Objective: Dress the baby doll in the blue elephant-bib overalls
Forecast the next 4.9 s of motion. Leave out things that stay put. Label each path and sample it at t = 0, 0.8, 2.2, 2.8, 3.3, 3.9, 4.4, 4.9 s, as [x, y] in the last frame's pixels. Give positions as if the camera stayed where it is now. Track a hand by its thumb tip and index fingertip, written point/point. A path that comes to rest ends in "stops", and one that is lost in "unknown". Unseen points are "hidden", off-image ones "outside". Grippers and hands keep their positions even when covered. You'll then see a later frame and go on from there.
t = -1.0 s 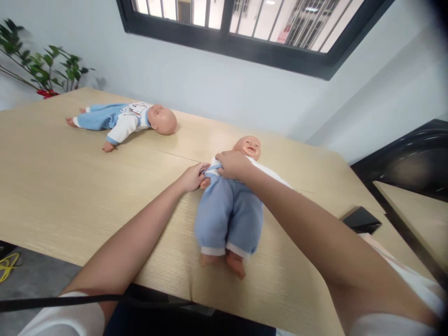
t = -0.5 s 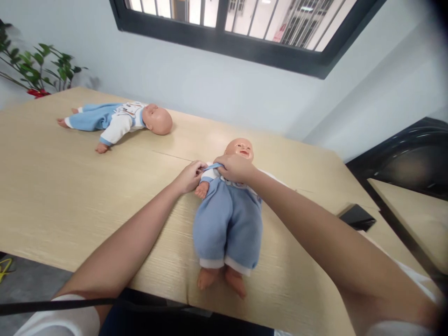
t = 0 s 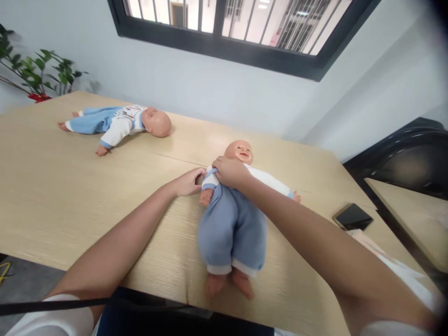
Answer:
baby doll in white shirt: [232, 193] [233, 191] [234, 193] [227, 194] stops
blue elephant-bib overalls: [232, 220] [232, 218] [232, 222] [224, 223] [217, 224] [219, 229] [220, 224] [221, 226]
left hand: [206, 187]/[207, 180] [211, 166]/[212, 163] [216, 188]/[211, 190] [201, 181]/[193, 187] [199, 181]/[192, 185] [191, 180]/[187, 181] [194, 186]/[192, 182] [194, 188]/[192, 186]
right hand: [217, 171]/[216, 169] [219, 165]/[219, 164] [205, 170]/[209, 174] unknown

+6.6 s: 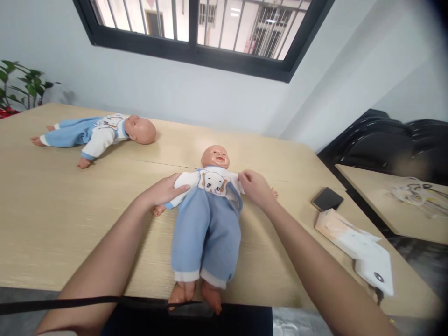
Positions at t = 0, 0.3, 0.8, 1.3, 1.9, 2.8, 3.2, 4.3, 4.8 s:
baby doll in white shirt: [211, 196] [208, 202] [210, 206] [212, 208] [220, 207] [214, 208] [217, 208] [219, 208] [221, 209]
blue elephant-bib overalls: [208, 224] [206, 233] [208, 235] [210, 237] [221, 235] stops
left hand: [190, 186]/[190, 180] [183, 197]/[186, 195] [222, 192]/[223, 183] [238, 189]/[239, 190] [237, 190]/[236, 190] [239, 189]/[240, 189] [243, 190]/[242, 190] [246, 182]/[245, 183] [247, 199]/[232, 193]
right hand: [239, 174]/[238, 184] [236, 201]/[240, 205] [240, 204]/[240, 206] [240, 209]/[242, 210] [247, 205]/[248, 203] [258, 189]/[261, 184] [259, 185]/[268, 171] [252, 187]/[246, 192] [255, 187]/[249, 194]

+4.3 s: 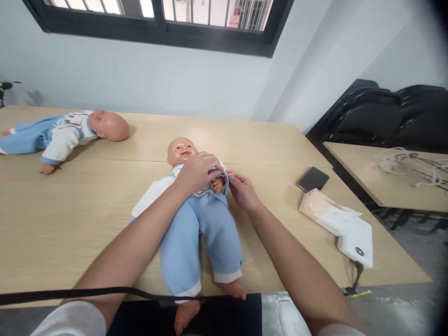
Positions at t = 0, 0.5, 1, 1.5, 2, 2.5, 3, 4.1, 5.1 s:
baby doll in white shirt: [195, 200] [196, 201] [196, 201] [197, 202] [200, 202] [200, 203] [200, 203] [202, 205] [201, 209]
blue elephant-bib overalls: [199, 229] [200, 229] [201, 229] [201, 230] [207, 230] [206, 232] [206, 234] [206, 235] [205, 241]
left hand: [221, 170]/[221, 171] [222, 188]/[207, 183] [219, 185]/[213, 177] [213, 199]/[207, 193] [211, 209]/[206, 207] [215, 196]/[226, 183] [219, 200]/[230, 195] [224, 203]/[235, 193] [225, 212]/[232, 196]
right hand: [228, 174]/[223, 180] [230, 174]/[227, 181] [230, 171]/[229, 181] [230, 166]/[229, 175] [230, 167]/[228, 175] [230, 167]/[230, 180] [215, 177]/[225, 179] [236, 185]/[230, 193] [245, 190]/[241, 197]

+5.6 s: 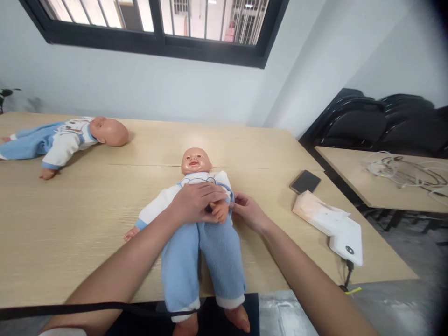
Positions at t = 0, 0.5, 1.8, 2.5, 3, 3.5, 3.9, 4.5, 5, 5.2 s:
baby doll in white shirt: [197, 211] [198, 211] [203, 217] [203, 218] [199, 218] [199, 219] [200, 219] [203, 215] stops
blue elephant-bib overalls: [200, 242] [199, 242] [204, 251] [204, 250] [201, 251] [198, 252] [201, 247] stops
left hand: [221, 213]/[227, 198] [222, 212]/[228, 197] [225, 224]/[234, 212] [223, 232]/[234, 212] [229, 197]/[232, 187] [229, 193]/[229, 184] [246, 201]/[242, 190] [227, 204]/[226, 183] [206, 190]/[212, 182] [182, 192]/[190, 183]
right hand: [228, 202]/[228, 204] [234, 194]/[230, 205] [225, 182]/[232, 187] [222, 176]/[222, 184] unknown

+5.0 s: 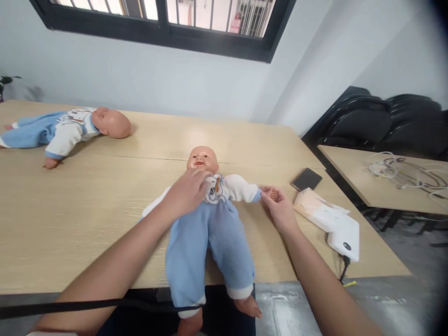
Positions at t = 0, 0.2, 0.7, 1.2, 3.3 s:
baby doll in white shirt: [206, 207] [206, 207] [207, 206] [209, 199] [278, 138]
blue elephant-bib overalls: [208, 234] [208, 234] [208, 234] [202, 223] [258, 132]
left hand: [209, 183]/[214, 176] [185, 185]/[193, 177] [188, 182]/[190, 180] [188, 182]/[189, 176] [179, 176]/[181, 175]
right hand: [260, 192]/[263, 189] [256, 203]/[264, 207] [229, 189]/[227, 180] [224, 179]/[223, 174] [259, 142]/[267, 134]

